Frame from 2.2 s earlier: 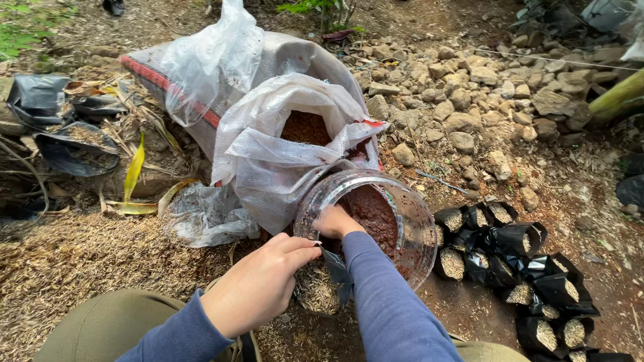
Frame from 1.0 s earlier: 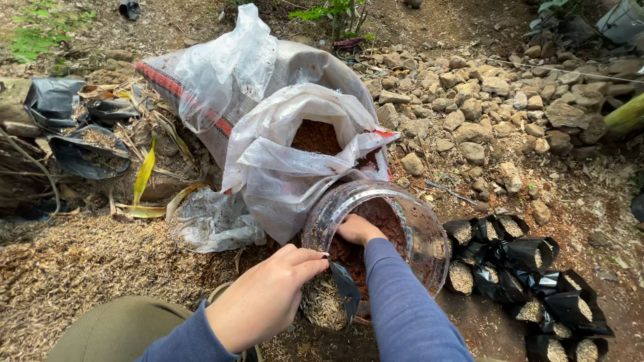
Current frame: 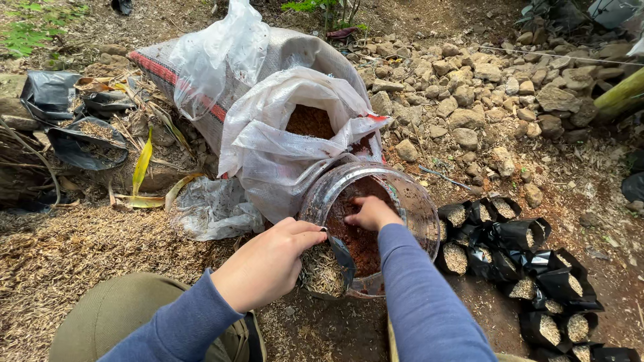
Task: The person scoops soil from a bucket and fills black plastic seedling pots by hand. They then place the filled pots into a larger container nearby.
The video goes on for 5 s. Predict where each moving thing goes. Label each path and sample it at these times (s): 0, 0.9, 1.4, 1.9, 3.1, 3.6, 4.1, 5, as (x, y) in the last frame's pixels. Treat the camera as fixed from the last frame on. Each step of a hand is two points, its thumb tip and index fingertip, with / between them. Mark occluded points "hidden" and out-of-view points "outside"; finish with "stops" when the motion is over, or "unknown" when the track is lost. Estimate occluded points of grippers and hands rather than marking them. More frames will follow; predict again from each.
black plastic seedling bag: (326, 268) (323, 267) (324, 265) (324, 265) (325, 265) (344, 266) (346, 258) (356, 264)
left hand: (293, 262)/(323, 237) (292, 259)/(321, 234) (292, 258)/(322, 233) (293, 257)/(321, 235) (297, 253)/(328, 235) (317, 263)/(349, 232) (320, 251)/(337, 225) (327, 263)/(349, 243)
right hand: (350, 220)/(356, 198) (337, 246)/(331, 238) (338, 221)/(350, 205) (354, 227)/(362, 196) (349, 251)/(342, 241) (381, 229)/(376, 210) (395, 213)/(394, 192) (392, 207)/(386, 195)

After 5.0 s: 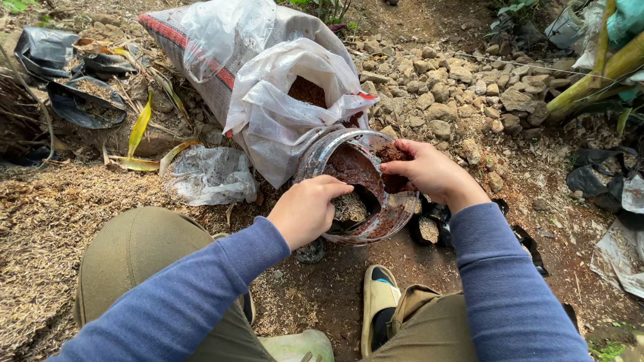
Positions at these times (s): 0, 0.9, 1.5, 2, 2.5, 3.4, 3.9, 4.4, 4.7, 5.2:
black plastic seedling bag: (351, 208) (350, 209) (344, 213) (340, 216) (341, 217) (338, 217) (340, 214) stops
left hand: (327, 205)/(347, 191) (326, 202)/(338, 187) (328, 204)/(333, 188) (328, 205)/(333, 190) (329, 207)/(334, 188) (326, 207)/(332, 188) (323, 207)/(330, 187) (324, 207)/(332, 185) (332, 207)/(328, 175) (333, 214)/(329, 189)
right hand: (383, 167)/(378, 159) (382, 169)/(378, 158) (343, 201)/(336, 183) (345, 214)/(343, 186) (345, 215)/(339, 195) (344, 216)/(338, 208) (356, 213)/(351, 201) (349, 215)/(356, 205) (350, 218)/(354, 204) (344, 201)/(352, 203)

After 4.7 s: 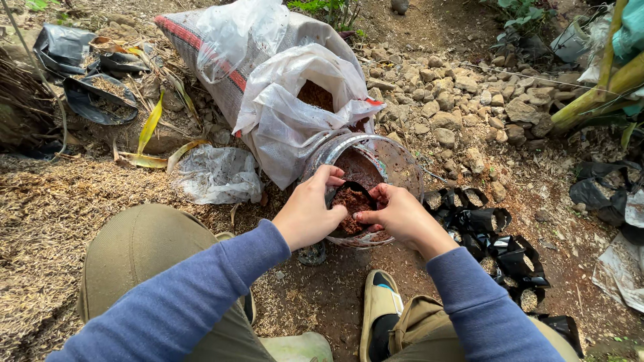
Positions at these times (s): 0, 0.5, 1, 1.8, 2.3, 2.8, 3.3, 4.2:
left hand: (341, 205)/(338, 174) (342, 213)/(337, 188) (338, 220)/(335, 185) (334, 212)/(339, 194) (328, 203)/(341, 188) (331, 201)/(343, 193) (328, 203)/(339, 188) (325, 203)/(337, 187)
right hand: (357, 217)/(362, 204) (352, 200)/(360, 202) (353, 206)/(362, 201) (358, 198)/(362, 181) (356, 212)/(356, 202) (388, 185)/(385, 171) (347, 210)/(346, 196) (360, 199)/(370, 180)

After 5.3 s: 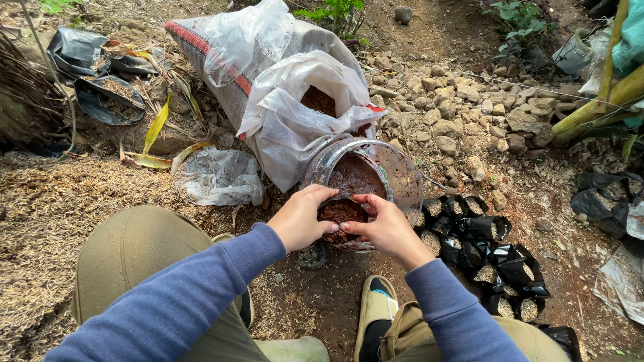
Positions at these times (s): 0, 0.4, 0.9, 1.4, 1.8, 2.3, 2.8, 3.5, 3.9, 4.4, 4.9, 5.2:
black plastic seedling bag: (342, 219) (342, 219) (348, 217) (353, 219) (352, 225) (351, 223) (360, 198) outside outside outside outside outside
left hand: (336, 228)/(335, 190) (342, 207)/(332, 192) (346, 208)/(337, 197) (346, 212)/(340, 200) (345, 209)/(343, 202) (345, 230)/(338, 196) (357, 188)/(354, 176) outside outside outside outside outside
right hand: (345, 226)/(351, 200) (349, 214)/(350, 204) (346, 229)/(352, 204) (355, 227)/(353, 213) (353, 222)/(354, 215) (359, 222)/(357, 212) (376, 200)/(379, 184) outside outside outside outside outside

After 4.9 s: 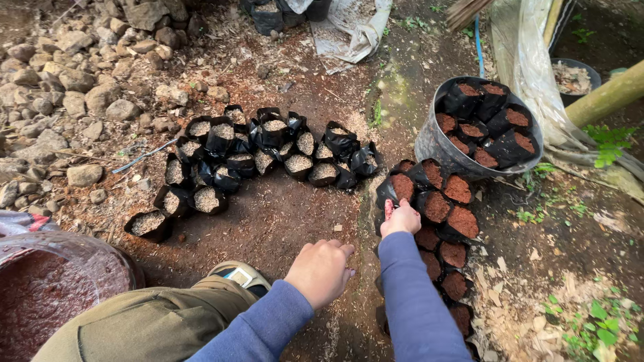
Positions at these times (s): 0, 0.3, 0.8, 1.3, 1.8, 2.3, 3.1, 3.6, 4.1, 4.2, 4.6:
black plastic seedling bag: (396, 189) (409, 221) (403, 222) (403, 222) (403, 222) (403, 222) hidden hidden hidden hidden hidden
black plastic seedling bag: (207, 201) (207, 201) (207, 201) (207, 201) (192, 185) (173, 164) outside outside outside outside outside
left hand: (349, 274)/(348, 252) (358, 272)/(368, 239) (348, 279)/(354, 242) (255, 234)/(250, 212) (181, 179)/(154, 148) (6, 223)/outside outside outside outside outside outside
right hand: (406, 199)/(406, 203) (419, 237)/(420, 242) (420, 238)/(420, 245) (267, 206)/(267, 212) (224, 208)/(223, 216) (191, 152)/(192, 154) outside outside (51, 277)/(33, 251) (51, 277)/(57, 251) (64, 301)/(78, 277)

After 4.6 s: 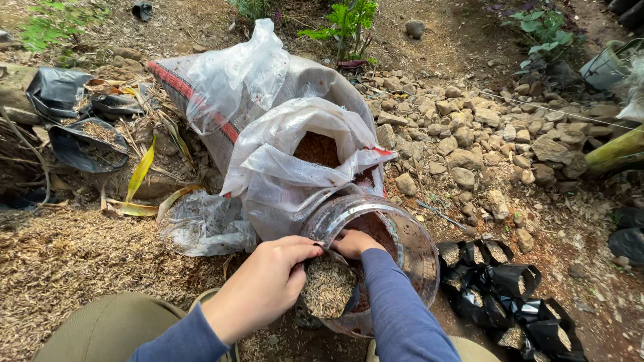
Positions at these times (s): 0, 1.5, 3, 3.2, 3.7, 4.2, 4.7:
black plastic seedling bag: (330, 286) (334, 294) (363, 324) (360, 324) (354, 317) stops
left hand: (301, 267)/(316, 251) (307, 285)/(326, 258) (343, 323)/(353, 288) (340, 326)/(351, 287) (335, 325)/(348, 288) (334, 326)/(347, 287) (328, 332)/(346, 295)
right hand: (329, 242)/(338, 234) (363, 299)/(362, 287) (358, 334)/(351, 305) (370, 326)/(360, 301) (374, 346)/(351, 315) (371, 348)/(354, 323) (355, 315)/(374, 287)

